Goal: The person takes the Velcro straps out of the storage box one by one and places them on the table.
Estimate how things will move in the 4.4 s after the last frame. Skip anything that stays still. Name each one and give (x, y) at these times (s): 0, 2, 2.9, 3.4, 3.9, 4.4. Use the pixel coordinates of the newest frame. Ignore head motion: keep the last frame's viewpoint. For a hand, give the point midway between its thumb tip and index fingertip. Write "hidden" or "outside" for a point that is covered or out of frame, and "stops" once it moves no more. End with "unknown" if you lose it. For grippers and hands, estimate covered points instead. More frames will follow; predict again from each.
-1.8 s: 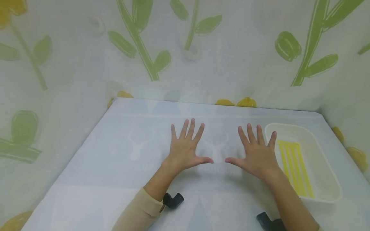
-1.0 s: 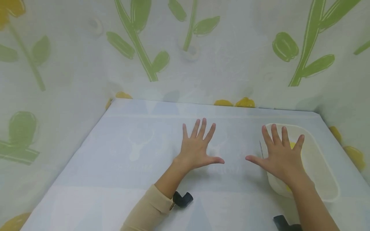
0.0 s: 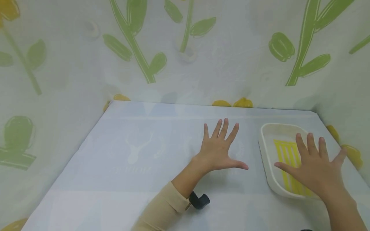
white plastic storage box: (297, 161) (294, 160) (284, 158) (281, 156) (278, 156) (272, 155)
yellow Velcro strap: (298, 160) (300, 168) (290, 165) (288, 163) (284, 163) (279, 162)
yellow Velcro strap: (293, 160) (293, 167) (284, 164) (282, 163) (278, 163) (273, 162)
left hand: (242, 145) (272, 165) (263, 163) (259, 163) (256, 163) (250, 162)

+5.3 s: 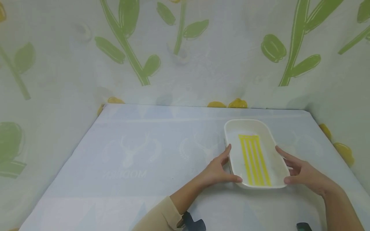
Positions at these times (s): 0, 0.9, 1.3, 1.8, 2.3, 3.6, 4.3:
white plastic storage box: (256, 153) (246, 154) (240, 154) (234, 154) (227, 154) (217, 153) (216, 154)
yellow Velcro strap: (263, 160) (254, 160) (248, 160) (243, 160) (237, 160) (227, 159) (227, 159)
yellow Velcro strap: (257, 160) (249, 160) (243, 160) (237, 159) (231, 160) (222, 159) (221, 160)
left hand: (235, 162) (225, 162) (219, 163) (212, 162) (205, 164) (193, 156) (197, 135)
right hand: (278, 163) (267, 164) (261, 164) (254, 163) (248, 163) (239, 164) (238, 164)

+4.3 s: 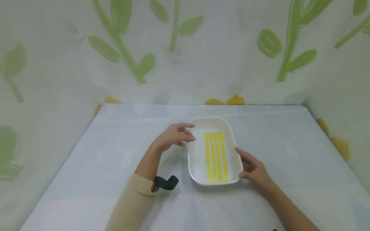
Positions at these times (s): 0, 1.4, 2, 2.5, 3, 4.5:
yellow Velcro strap: (224, 157) (224, 157) (225, 158) (225, 158) (227, 149) (212, 132)
left hand: (194, 133) (221, 136) (223, 140) (224, 139) (226, 126) (215, 111)

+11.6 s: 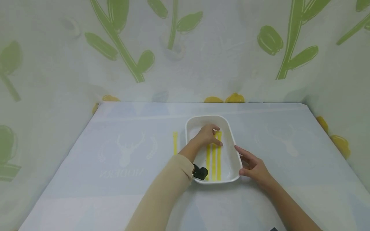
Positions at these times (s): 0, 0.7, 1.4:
yellow Velcro strap: hidden (220, 158) (227, 146)

